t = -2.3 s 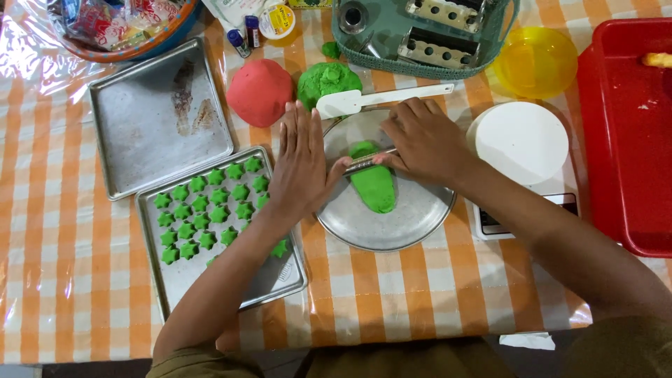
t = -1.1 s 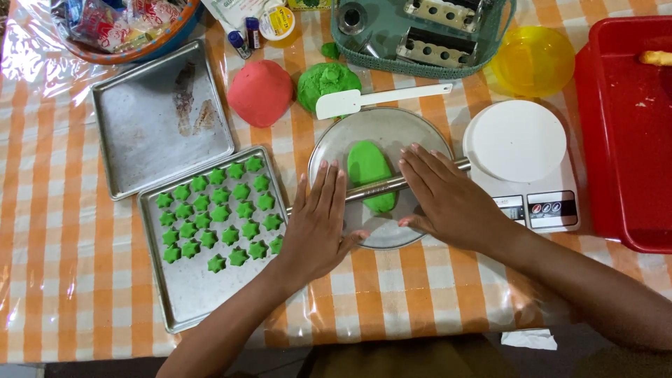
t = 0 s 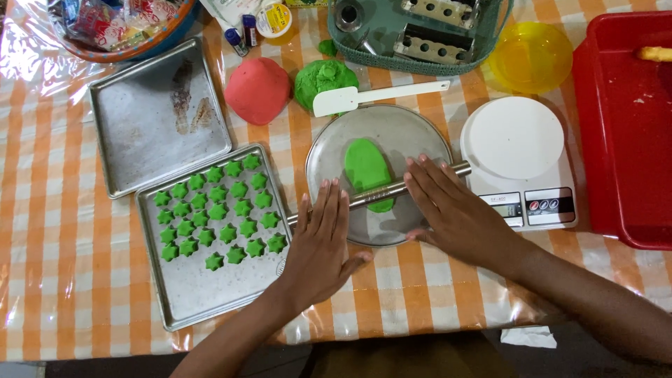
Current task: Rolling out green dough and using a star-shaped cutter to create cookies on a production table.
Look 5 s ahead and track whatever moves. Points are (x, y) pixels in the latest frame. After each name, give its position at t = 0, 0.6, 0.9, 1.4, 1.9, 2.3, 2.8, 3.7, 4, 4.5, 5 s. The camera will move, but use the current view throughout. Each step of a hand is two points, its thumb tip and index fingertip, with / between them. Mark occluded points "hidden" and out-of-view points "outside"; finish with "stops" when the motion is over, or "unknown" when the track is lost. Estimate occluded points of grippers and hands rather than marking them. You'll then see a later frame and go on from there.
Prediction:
metal rolling pin: (379, 193) (373, 172) (370, 162) (364, 150) (360, 138) (362, 151) (367, 163) (377, 188) (380, 197) (382, 200) (374, 180)
left hand: (377, 258)/(347, 194) (362, 198)/(328, 151) (356, 173)/(315, 127) (339, 139)/(296, 95) (326, 112)/(285, 70) (343, 148)/(305, 97) (359, 187)/(323, 134) (375, 254)/(345, 188) (373, 274)/(351, 205) (377, 283)/(352, 214) (367, 226)/(338, 171)
right hand: (405, 239)/(404, 179) (383, 187)/(388, 135) (373, 165)/(382, 114) (363, 136)/(373, 73) (358, 111)/(367, 55) (364, 144)/(372, 79) (374, 175)/(381, 115) (403, 231)/(403, 169) (411, 250)/(411, 183) (411, 256)/(414, 190) (392, 211)/(398, 151)

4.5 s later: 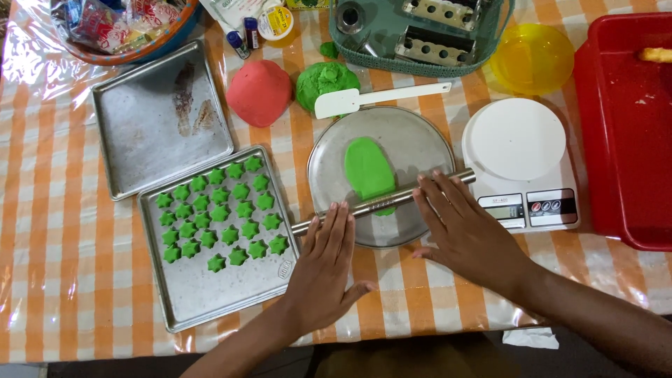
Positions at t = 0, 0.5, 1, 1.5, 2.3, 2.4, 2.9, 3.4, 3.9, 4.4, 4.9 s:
metal rolling pin: (383, 202) (376, 182) (368, 167) (363, 154) (357, 140) (358, 144) (365, 159) (371, 175) (378, 191) (383, 202) (375, 182)
left hand: (379, 284)/(354, 215) (369, 228)/(339, 173) (361, 190)/(325, 144) (347, 154)/(305, 108) (331, 125)/(291, 78) (337, 138)/(298, 88) (356, 183)/(322, 133) (367, 225)/(337, 167) (374, 267)/(350, 201) (379, 290)/(358, 223) (369, 236)/(343, 179)
right hand: (413, 257)/(415, 192) (393, 212)/(399, 153) (377, 175)/(384, 115) (365, 144)/(373, 81) (357, 113)/(365, 52) (358, 124)/(367, 58) (371, 164)/(379, 100) (389, 199)/(392, 138) (411, 233)/(406, 173) (419, 255)/(417, 194) (396, 212)/(401, 156)

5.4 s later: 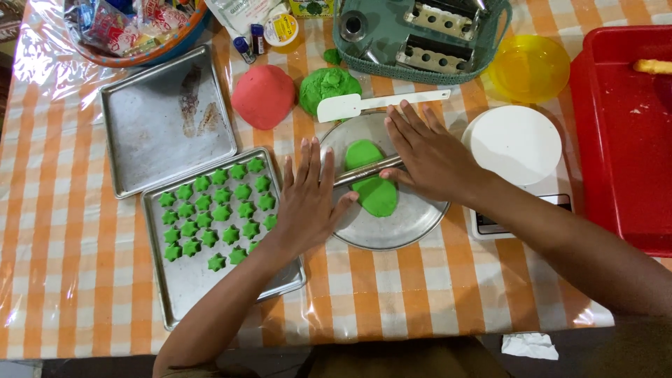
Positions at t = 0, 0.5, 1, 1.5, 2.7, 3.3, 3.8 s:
metal rolling pin: (370, 169) (364, 157) (357, 143) (362, 150) (375, 188) (380, 203) (374, 188)
left hand: (360, 195)/(330, 150) (348, 155)/(307, 110) (328, 120)/(285, 80) (347, 151)/(308, 99) (377, 257)/(347, 193) (383, 288)/(357, 220) (380, 256)/(346, 194)
right hand: (378, 174)/(386, 125) (368, 143)/(377, 96) (358, 110)/(366, 55) (363, 132)/(366, 71) (402, 226)/(403, 164) (418, 257)/(414, 192) (398, 220)/(399, 162)

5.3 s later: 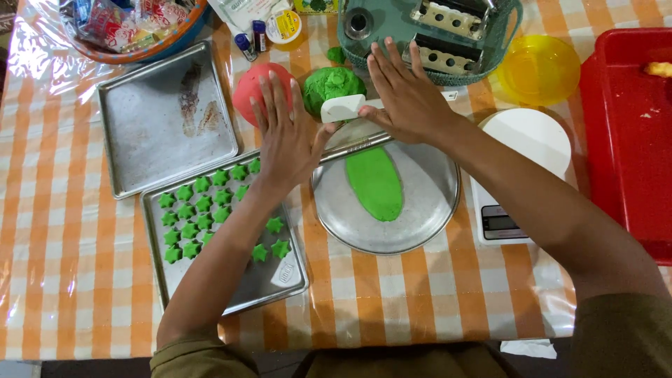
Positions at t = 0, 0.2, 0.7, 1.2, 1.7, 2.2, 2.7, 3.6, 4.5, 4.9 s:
metal rolling pin: (359, 146) (360, 142) (365, 156) (369, 170) (376, 187) (383, 203) (387, 210) (372, 175) (360, 147) (363, 152)
left hand: (333, 127)/(292, 79) (330, 119)/(290, 73) (348, 159)/(313, 113) (365, 202)/(333, 150) (374, 243)/(344, 183) (381, 282)/(356, 217) (385, 295)/(361, 228) (366, 194)/(332, 149) (333, 122)/(297, 77) (344, 142)/(307, 90)
right hand: (357, 113)/(368, 55) (356, 107)/(367, 50) (365, 149)/(369, 84) (376, 181)/(383, 123) (393, 220)/(400, 158) (415, 251)/(413, 188) (419, 268)/(420, 204) (382, 182)/(389, 129) (358, 116)/(363, 58) (362, 136)/(364, 72)

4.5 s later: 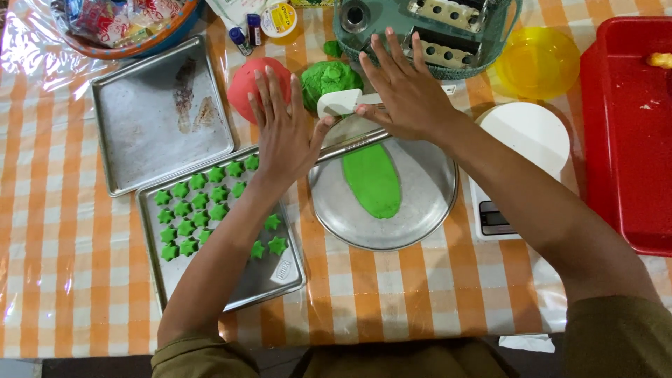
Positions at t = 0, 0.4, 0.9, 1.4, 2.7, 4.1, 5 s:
metal rolling pin: (357, 144) (361, 149) (367, 167) (375, 187) (384, 209) (372, 182) (366, 166)
left hand: (330, 119)/(293, 74) (342, 139)/(303, 87) (359, 185)/(325, 134) (374, 242)/(343, 181) (382, 261)/(348, 195) (362, 188)/(320, 137) (357, 171)/(317, 126)
right hand: (356, 113)/(360, 53) (359, 133)/(361, 68) (372, 186)/(378, 117) (394, 233)/(394, 161) (401, 231)/(411, 161) (376, 170)/(384, 116) (360, 160)/(371, 102)

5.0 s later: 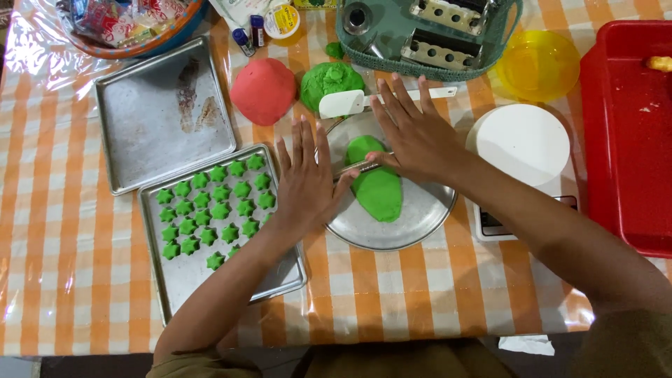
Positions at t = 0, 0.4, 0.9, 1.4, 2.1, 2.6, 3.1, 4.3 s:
metal rolling pin: (368, 166) (364, 155) (358, 142) (363, 153) (372, 179) (379, 198) (384, 211) (368, 167)
left hand: (359, 171)/(319, 126) (343, 143)/(309, 101) (326, 108)/(289, 72) (344, 145)/(311, 99) (374, 229)/(341, 170) (384, 276)/(356, 208) (391, 304)/(364, 231) (365, 184)/(324, 137)
right hand: (361, 160)/(373, 102) (357, 137)/(363, 73) (346, 102)/(352, 45) (355, 125)/(362, 66) (380, 198)/(386, 135) (401, 241)/(401, 173) (416, 263)/(412, 198) (370, 166)/(380, 103)

